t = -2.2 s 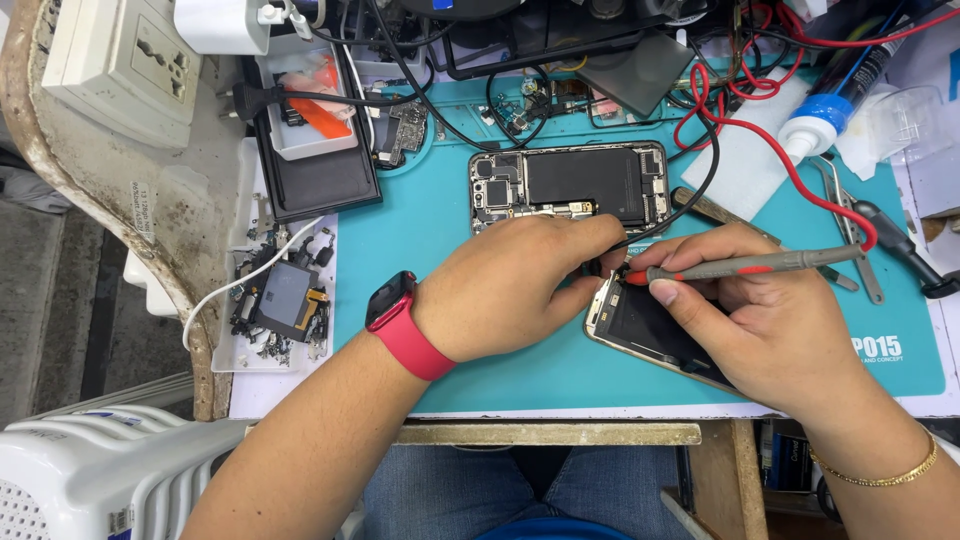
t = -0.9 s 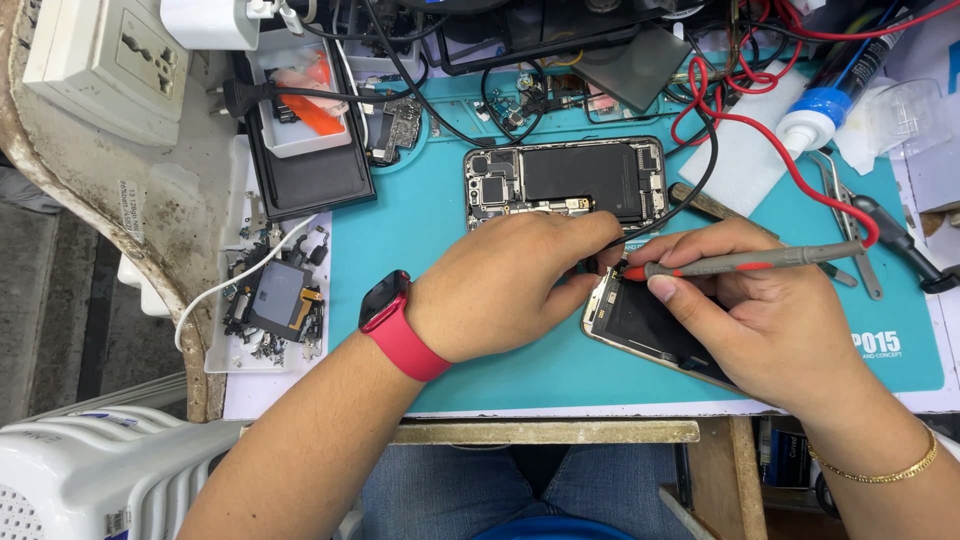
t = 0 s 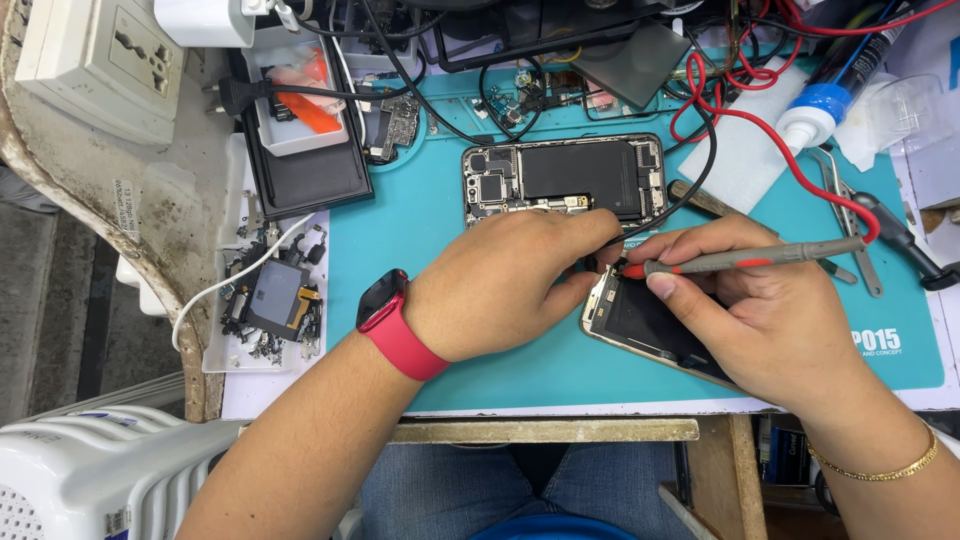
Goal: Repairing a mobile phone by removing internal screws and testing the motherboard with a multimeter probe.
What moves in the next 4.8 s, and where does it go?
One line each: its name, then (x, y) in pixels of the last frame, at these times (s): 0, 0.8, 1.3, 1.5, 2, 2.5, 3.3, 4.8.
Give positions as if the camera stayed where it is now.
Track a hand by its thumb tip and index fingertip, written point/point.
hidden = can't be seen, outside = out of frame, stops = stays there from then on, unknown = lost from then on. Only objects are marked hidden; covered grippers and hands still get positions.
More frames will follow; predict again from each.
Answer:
red and grey multimeter probe: (744, 258) (744, 258) (745, 257) (744, 256) (745, 257) (745, 257) (745, 257) (780, 263)
right hand: (658, 283)/(668, 266) (660, 280)/(668, 264) (658, 282)/(669, 265) (658, 281)/(669, 264) (658, 281)/(669, 264) (659, 281)/(669, 264) (659, 280)/(669, 264) (675, 268)/(715, 264)

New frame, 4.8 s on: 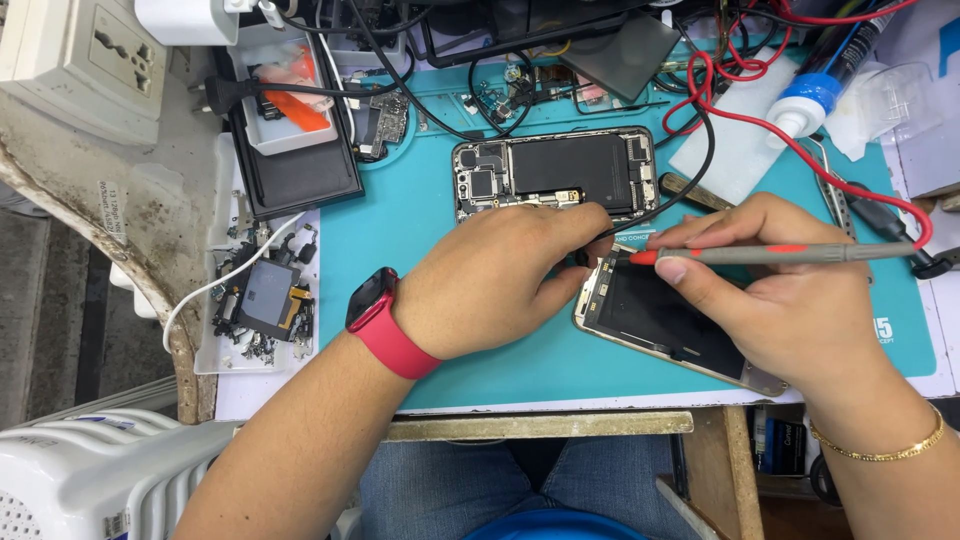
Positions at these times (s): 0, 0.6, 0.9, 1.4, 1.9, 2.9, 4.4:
red and grey multimeter probe: (771, 253) (751, 259) (748, 261) (746, 263) (747, 262) (763, 250) (747, 256)
right hand: (666, 260)/(706, 256) (656, 270)/(685, 264) (652, 271)/(679, 267) (651, 274)/(673, 269) (650, 272)/(675, 269) (663, 257)/(687, 254) (651, 267)/(668, 260)

